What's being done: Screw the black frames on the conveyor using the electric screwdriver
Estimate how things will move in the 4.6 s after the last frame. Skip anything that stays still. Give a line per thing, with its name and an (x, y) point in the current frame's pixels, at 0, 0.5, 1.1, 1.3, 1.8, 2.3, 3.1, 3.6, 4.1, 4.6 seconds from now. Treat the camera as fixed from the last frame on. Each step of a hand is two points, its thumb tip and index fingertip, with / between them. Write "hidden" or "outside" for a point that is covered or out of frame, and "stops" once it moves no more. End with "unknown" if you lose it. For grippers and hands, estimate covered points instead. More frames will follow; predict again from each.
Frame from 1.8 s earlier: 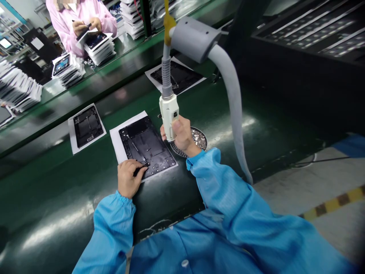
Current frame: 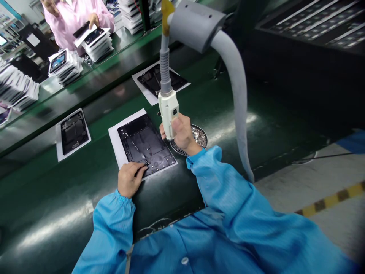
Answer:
white electric screwdriver: (169, 113) (167, 113) (167, 112) (167, 112) (165, 113) (175, 116) (161, 127) (158, 131) (159, 129) (159, 134)
left hand: (146, 166)/(145, 166) (152, 165)/(153, 164) (154, 167)/(153, 168) (154, 167)/(153, 170) (157, 169)/(153, 169) (157, 176)/(155, 171) (153, 164)/(154, 162) (153, 164)/(155, 160) (151, 164)/(158, 160) (153, 163)/(158, 162)
right hand: (173, 119)/(164, 124) (173, 120)/(163, 126) (172, 120)/(161, 125) (172, 120)/(161, 125) (161, 131)/(162, 123) (165, 144)/(165, 131) (150, 162)/(150, 151) (147, 161)/(149, 153) stops

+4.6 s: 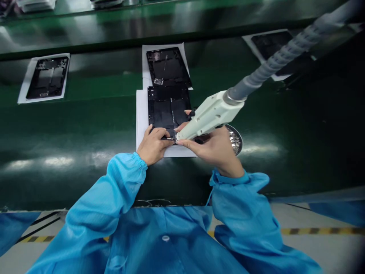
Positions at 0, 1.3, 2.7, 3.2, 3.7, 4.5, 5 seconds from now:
white electric screwdriver: (210, 115) (276, 91) (225, 97) (202, 105) (198, 110) (237, 96) (207, 106)
left hand: (169, 145)/(173, 145) (166, 142)/(167, 142) (167, 141)/(167, 138) (169, 145)/(170, 138) (169, 146)/(171, 138) (150, 136)/(148, 137) (146, 135)/(133, 144)
right hand: (176, 140)/(178, 133) (221, 121)/(236, 105) (187, 131)/(192, 119) (173, 135)/(175, 124) (171, 139)/(173, 130) (196, 126)/(205, 114) (188, 133)/(192, 121)

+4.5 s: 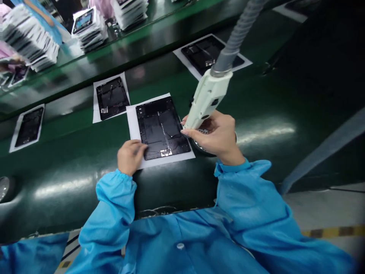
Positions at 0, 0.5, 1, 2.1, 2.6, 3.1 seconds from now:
white electric screwdriver: (207, 99) (183, 113) (183, 101) hidden (178, 135) (180, 133)
left hand: (146, 148)/(146, 148) (144, 146)/(133, 157) (147, 148)/(139, 156) (176, 140)/(168, 117) (185, 142)/(177, 114) (152, 141)/(147, 129)
right hand: (181, 131)/(186, 119) (174, 140)/(174, 129) (147, 140)/(152, 125) unknown

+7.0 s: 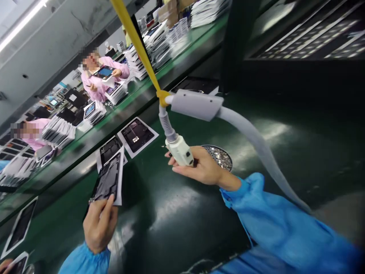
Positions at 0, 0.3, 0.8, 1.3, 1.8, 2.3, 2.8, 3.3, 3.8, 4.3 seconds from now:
white electric screwdriver: (180, 151) (194, 137) (214, 129) (209, 133) (205, 135) (212, 133) (216, 133) (216, 137) (184, 156) (185, 158)
black frame on white sheet: (107, 183) (150, 184) (165, 176) (170, 174) stops
left hand: (108, 203)/(112, 193) (170, 210)/(176, 201) (180, 206)/(184, 203) (183, 208)/(189, 202) (161, 192)/(161, 189) (182, 196)/(183, 199) (186, 197)/(183, 198) (182, 199)/(185, 195) (181, 189)/(186, 184) (181, 189)/(186, 185)
right hand: (175, 169)/(178, 169) (181, 162)/(184, 151) (189, 148)/(193, 140) (189, 150)/(192, 143) (188, 151)/(191, 145) (188, 152)/(191, 144) (189, 153)/(192, 145) (182, 161)/(189, 154) (166, 172)/(170, 169) (166, 174)/(167, 165)

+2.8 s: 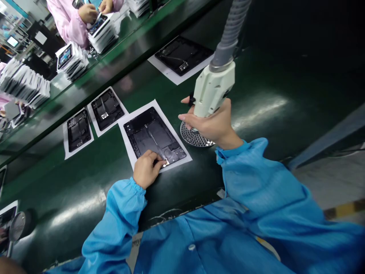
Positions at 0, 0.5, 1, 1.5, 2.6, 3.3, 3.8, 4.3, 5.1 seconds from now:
white electric screwdriver: (213, 91) (215, 92) (171, 118) (171, 121) (215, 82) (203, 87) (199, 88) (199, 94) (167, 138)
black frame on white sheet: (107, 109) (107, 109) (107, 109) (107, 109) (107, 109) (107, 109) (78, 124) (76, 131) (83, 177)
left hand: (164, 161)/(161, 162) (160, 163)/(164, 159) (161, 154)/(166, 150) (161, 154)/(167, 150) (131, 144)/(132, 141) (97, 139)/(94, 138) (89, 140)/(89, 139) (85, 146)/(86, 146) (105, 199)/(106, 192)
right hand: (176, 115)/(182, 106) (168, 122)/(177, 115) (149, 135)/(154, 132) (149, 138)/(150, 129) (180, 107)/(185, 101) (177, 107)/(181, 101) (176, 108)/(179, 103) (169, 116)/(174, 110) (144, 158)/(145, 148)

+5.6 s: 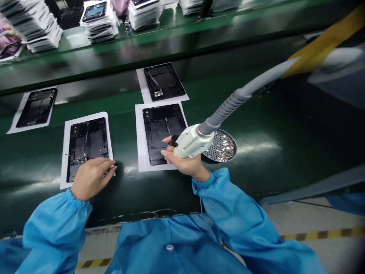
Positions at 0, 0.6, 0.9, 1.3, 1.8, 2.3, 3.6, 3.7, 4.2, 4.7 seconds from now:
white electric screwdriver: (193, 142) (220, 130) (199, 136) (195, 136) (188, 145) (201, 128) (182, 132) (181, 130) (186, 126) (266, 100)
black frame on white sheet: (164, 82) (164, 82) (164, 82) (164, 82) (164, 82) (164, 82) (137, 81) (136, 79) (152, 87) (182, 126)
left hand: (115, 167)/(116, 163) (154, 150)/(139, 158) (150, 150)/(140, 160) (150, 150)/(139, 160) (149, 150)/(139, 160) (146, 150)/(140, 158) (132, 109)/(134, 108) (134, 104)/(136, 104) (148, 113)/(148, 113) (174, 158)/(171, 158)
right hand: (161, 151)/(162, 142) (176, 139)/(180, 127) (163, 149)/(166, 137) (162, 149)/(164, 136) (158, 156)/(159, 148) (167, 143)/(170, 136) (166, 143)/(163, 133) (167, 142)/(165, 134) (174, 139)/(177, 134) (219, 112)/(227, 111)

